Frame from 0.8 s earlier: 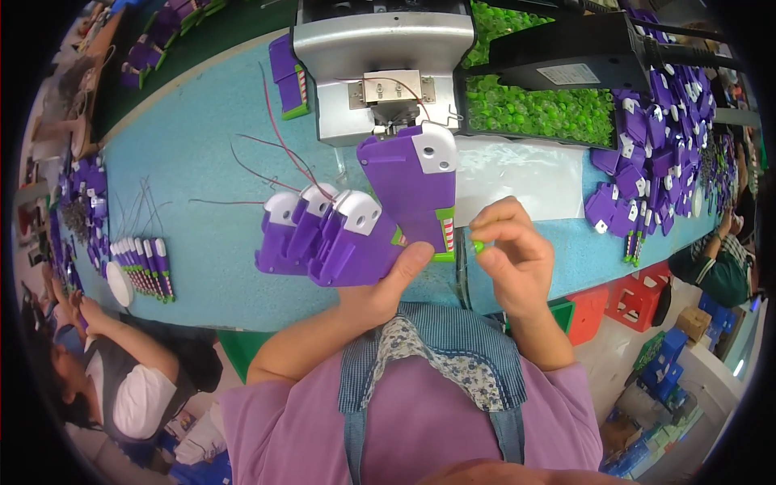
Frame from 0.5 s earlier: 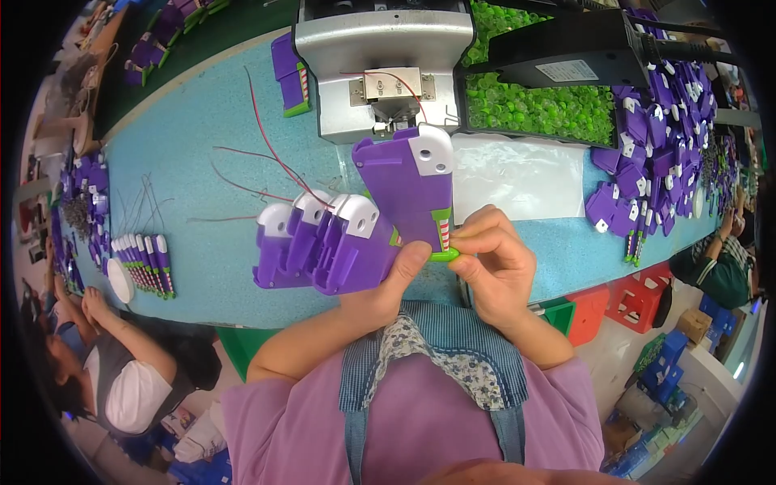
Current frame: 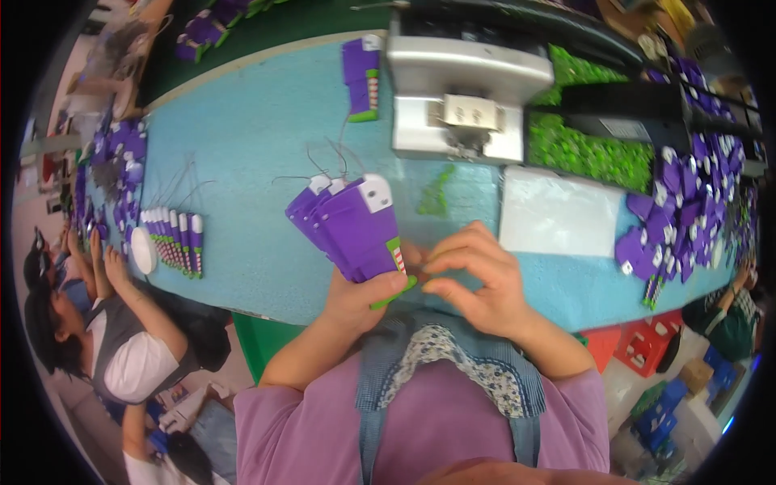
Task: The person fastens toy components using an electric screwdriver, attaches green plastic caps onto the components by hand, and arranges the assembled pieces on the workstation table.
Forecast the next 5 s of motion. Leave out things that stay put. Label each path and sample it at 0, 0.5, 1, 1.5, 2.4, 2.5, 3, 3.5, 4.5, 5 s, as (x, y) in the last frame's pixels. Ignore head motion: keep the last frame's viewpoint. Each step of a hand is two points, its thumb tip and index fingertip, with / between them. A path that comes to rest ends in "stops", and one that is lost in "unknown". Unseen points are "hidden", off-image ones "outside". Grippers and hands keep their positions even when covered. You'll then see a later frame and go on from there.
bunch of purple toy components: (349, 230) (165, 75) (184, 11) (204, 6) stops
purple toy component with white tip: (361, 78) (361, 78) (361, 78) (361, 78) (357, 171) (432, 223) (453, 231) (482, 222) (465, 258) (351, 201)
small green plastic cap: hidden hidden hidden hidden (488, 252) (486, 267) (485, 285) (521, 253) (515, 280) (434, 250)
left hand: (402, 279)/(397, 246) (187, 75)/(188, 76) (201, 20)/(197, 26) (193, 17)/(163, 25) (374, 201)/(374, 192) (440, 264)/(434, 248) (470, 279)/(463, 255) (486, 267)/(481, 248) (483, 286)/(486, 262) (403, 242)/(397, 208)
right hand: (432, 285)/(435, 268) (458, 226)/(454, 220) (458, 230)/(457, 223) (455, 228)/(455, 221) (487, 267)/(496, 242) (482, 277)/(492, 251) (468, 298)/(481, 269) (515, 263)/(527, 250) (510, 289)/(517, 273) (455, 279)/(462, 266)

